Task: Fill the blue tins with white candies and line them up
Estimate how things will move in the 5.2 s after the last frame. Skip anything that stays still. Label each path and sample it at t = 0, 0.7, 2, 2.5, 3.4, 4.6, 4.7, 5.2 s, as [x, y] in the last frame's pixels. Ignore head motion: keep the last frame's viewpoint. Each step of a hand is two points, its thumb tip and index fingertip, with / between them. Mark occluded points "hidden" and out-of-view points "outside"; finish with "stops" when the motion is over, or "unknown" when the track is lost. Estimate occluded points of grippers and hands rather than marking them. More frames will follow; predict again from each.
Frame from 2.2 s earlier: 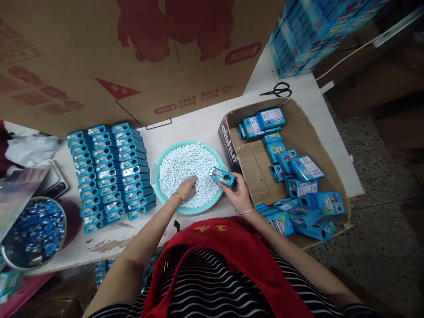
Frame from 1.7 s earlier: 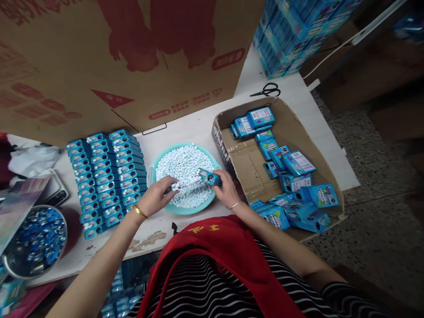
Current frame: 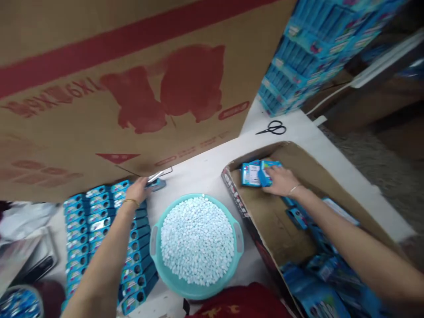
metal scoop: [155, 178] [191, 279] [206, 269] [224, 280] [212, 242] [188, 247] [195, 241] [209, 257]
blue tin: [269, 171] outside [242, 255] [229, 264] [244, 254] [240, 254] [241, 253] [246, 254]
left hand: [152, 187]/[149, 183] [184, 289]/[185, 289] [197, 284]/[199, 268] [207, 305]/[211, 288] [205, 248]/[206, 239] [182, 255]/[186, 249] [194, 248]/[197, 242] [199, 266]/[198, 254]
right hand: [263, 187]/[262, 173] [286, 272]/[252, 276] [248, 264]/[248, 252] [241, 268]/[233, 260] [252, 265]/[253, 252] [251, 263]/[247, 251] [252, 263]/[249, 251] [255, 265]/[254, 252]

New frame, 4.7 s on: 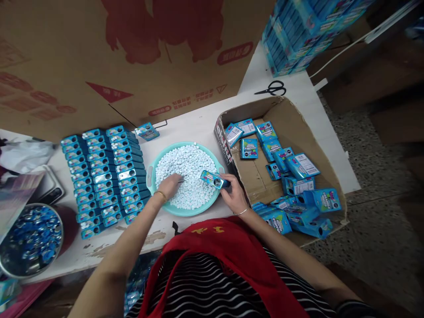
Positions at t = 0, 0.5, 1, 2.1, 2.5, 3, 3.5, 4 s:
metal scoop: [180, 179] [189, 183] [201, 189] [196, 184] [194, 190] [197, 185] [159, 134] [145, 131]
blue tin: [215, 179] [218, 181] [210, 186] [220, 178] [210, 185] [210, 189] [164, 135] [148, 130]
left hand: [179, 184]/[182, 180] [180, 187]/[181, 181] [183, 194]/[189, 191] [187, 189]/[189, 182] [183, 197]/[185, 193] [188, 197]/[193, 185] [161, 148]/[156, 141] [147, 139]/[142, 134]
right hand: [222, 188]/[221, 179] [224, 189]/[225, 179] [216, 191]/[212, 183] [224, 187]/[227, 177] [217, 191]/[212, 182] [211, 193]/[208, 184] [243, 153]/[246, 138] [244, 150]/[251, 134]

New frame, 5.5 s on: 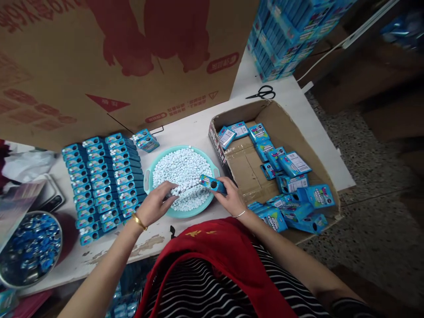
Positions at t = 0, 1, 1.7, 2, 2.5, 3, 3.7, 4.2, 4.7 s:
metal scoop: [186, 187] [174, 182] [184, 188] [190, 191] [168, 188] [192, 183] [196, 189] [174, 184] [190, 182]
blue tin: [213, 184] [208, 186] [207, 184] [198, 188] [207, 184] [213, 181] [199, 188] [211, 181] [215, 179]
left hand: [178, 196]/[180, 189] [171, 186]/[173, 184] [173, 194]/[178, 188] [176, 198]/[182, 194] [162, 191]/[166, 190] [185, 189]/[187, 183] [180, 195]/[187, 191] [170, 189]/[172, 187] [182, 188]/[183, 185]
right hand: [215, 191]/[214, 181] [214, 192]/[210, 182] [212, 190]/[208, 181] [208, 193]/[200, 184] [214, 191]/[210, 181] [214, 188]/[216, 179] [207, 192]/[200, 184] [215, 188]/[214, 178] [215, 186]/[218, 178]

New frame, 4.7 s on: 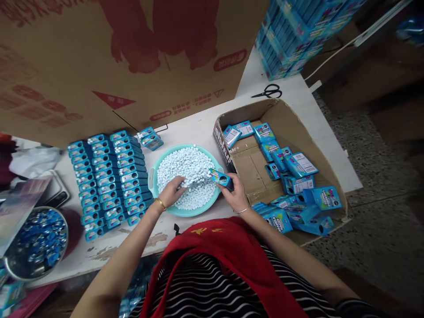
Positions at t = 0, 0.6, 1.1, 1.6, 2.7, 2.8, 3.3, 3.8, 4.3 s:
metal scoop: [194, 181] [204, 188] [204, 172] [143, 141] [190, 189] [192, 188] [194, 185] [193, 188] [177, 175]
blue tin: [221, 178] [208, 187] [206, 178] [148, 145] [153, 149] stops
blue tin: [231, 136] [231, 136] [231, 136] [225, 136] [227, 228] [216, 231] [224, 188] [206, 184] [204, 184]
left hand: [186, 187]/[187, 183] [187, 196]/[192, 196] [192, 180]/[195, 172] [143, 149]/[141, 146] [192, 192]/[192, 190] [194, 190]/[194, 187] [185, 192]/[186, 188] [183, 194]/[184, 190] [164, 180]/[166, 179]
right hand: [220, 185]/[223, 177] [214, 193]/[208, 184] [208, 180]/[210, 165] [226, 134]/[232, 131] [232, 217]/[215, 207] [229, 224]/[210, 214] [222, 198]/[224, 186] [214, 190]/[207, 181] [212, 190]/[205, 181]

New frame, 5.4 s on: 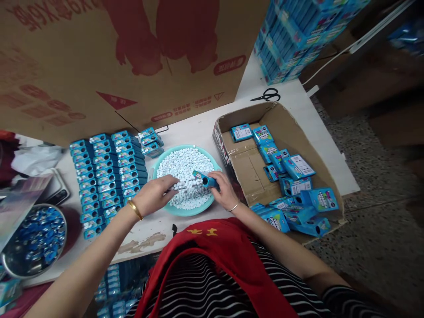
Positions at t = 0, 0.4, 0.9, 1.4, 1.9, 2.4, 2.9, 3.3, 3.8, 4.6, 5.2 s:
metal scoop: [187, 184] [196, 185] [187, 182] [191, 184] [196, 182] [177, 187] [193, 185] [192, 185] [191, 177] [149, 153] [158, 188]
blue tin: [205, 179] [202, 182] [215, 176] [216, 175] [202, 182] [213, 175] [215, 173] [205, 180] [199, 184] [151, 155] [151, 152]
blue tin: [242, 133] [242, 133] [242, 133] [242, 133] [242, 133] [242, 133] [242, 133] [242, 133] [242, 133] [234, 135] [253, 146]
left hand: [177, 190]/[179, 186] [180, 189]/[183, 192] [183, 190]/[187, 186] [180, 189]/[183, 185] [181, 188]/[185, 189] [173, 192]/[175, 190] [184, 191]/[183, 187] [181, 191]/[183, 188] [184, 189]/[186, 177] [146, 161]/[144, 157] [154, 190]/[156, 189]
right hand: [213, 187]/[207, 176] [210, 189]/[204, 179] [218, 183]/[218, 173] [219, 182]/[219, 173] [210, 189]/[204, 179] [218, 183]/[216, 173] [218, 181]/[218, 171] [213, 188]/[207, 178] [204, 190]/[200, 177] [234, 142]/[233, 128] [254, 140]/[253, 137]

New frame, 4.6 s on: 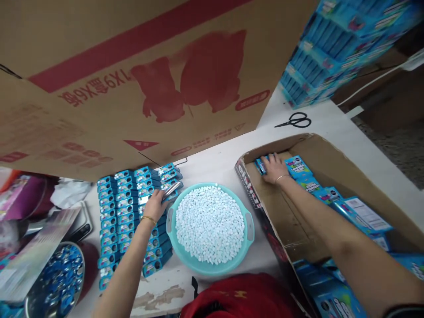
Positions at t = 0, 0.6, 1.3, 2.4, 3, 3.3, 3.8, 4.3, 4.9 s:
metal scoop: [172, 190] [181, 236] [217, 224] [195, 232] [222, 232] [226, 247] [229, 246] [218, 218] [219, 244]
blue tin: [262, 165] [293, 184] [258, 236] [248, 234] [255, 229] [243, 236] [240, 238] [254, 233] [243, 236]
left hand: [168, 199]/[166, 195] [176, 240]/[178, 236] [211, 233]/[210, 226] [189, 239]/[192, 236] [212, 242]/[211, 235] [214, 257]/[216, 250] [211, 255]/[214, 253] [216, 227]/[220, 222] [207, 253]/[209, 245]
right hand: [264, 174]/[262, 158] [296, 180]/[291, 172] [258, 249]/[260, 232] [252, 244]/[251, 231] [256, 241]/[260, 228] [252, 246]/[246, 233] [249, 246]/[242, 234] [257, 243]/[257, 230] [253, 246]/[246, 233]

